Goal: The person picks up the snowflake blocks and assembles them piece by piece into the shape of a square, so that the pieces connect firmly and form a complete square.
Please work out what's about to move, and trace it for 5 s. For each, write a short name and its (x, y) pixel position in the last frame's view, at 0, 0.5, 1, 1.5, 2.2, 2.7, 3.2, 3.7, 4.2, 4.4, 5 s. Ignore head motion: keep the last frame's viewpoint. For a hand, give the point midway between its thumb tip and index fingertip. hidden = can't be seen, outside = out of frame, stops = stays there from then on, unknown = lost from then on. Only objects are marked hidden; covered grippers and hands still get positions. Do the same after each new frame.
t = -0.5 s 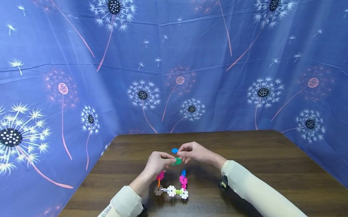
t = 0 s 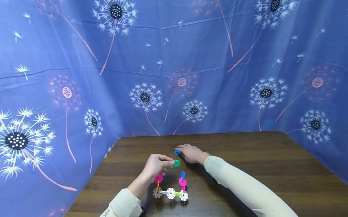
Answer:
multicolored snowflake block assembly: (171, 181) (172, 181) (175, 183) (177, 183) (178, 181) (176, 182) (177, 182) (180, 177) (180, 175) stops
light blue snowflake block: (177, 153) (186, 158) (197, 166) (191, 166) (189, 165) (187, 166) (187, 167) (187, 158) (185, 154) stops
left hand: (178, 164) (179, 164) (182, 167) (185, 167) (185, 165) (184, 165) (185, 165) (184, 160) stops
right hand: (182, 154) (193, 162) (199, 170) (194, 168) (192, 165) (190, 166) (190, 166) (196, 159) (191, 171) stops

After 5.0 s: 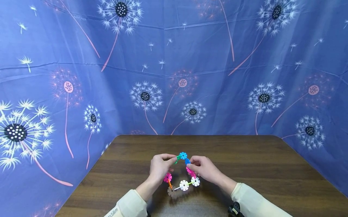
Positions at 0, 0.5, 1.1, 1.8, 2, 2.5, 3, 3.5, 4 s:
multicolored snowflake block assembly: (180, 174) (186, 181) (187, 187) (189, 189) (189, 187) (190, 181) (181, 164) (185, 156) (188, 156)
light blue snowflake block: (183, 156) (182, 160) (181, 167) (183, 168) (183, 167) (182, 162) (171, 152) (174, 147) (178, 148)
left hand: (180, 159) (182, 161) (183, 166) (184, 168) (185, 167) (182, 176) (175, 165) (177, 158) (181, 156)
right hand: (191, 169) (192, 170) (191, 174) (191, 174) (192, 173) (192, 168) (201, 166) (201, 160) (203, 159)

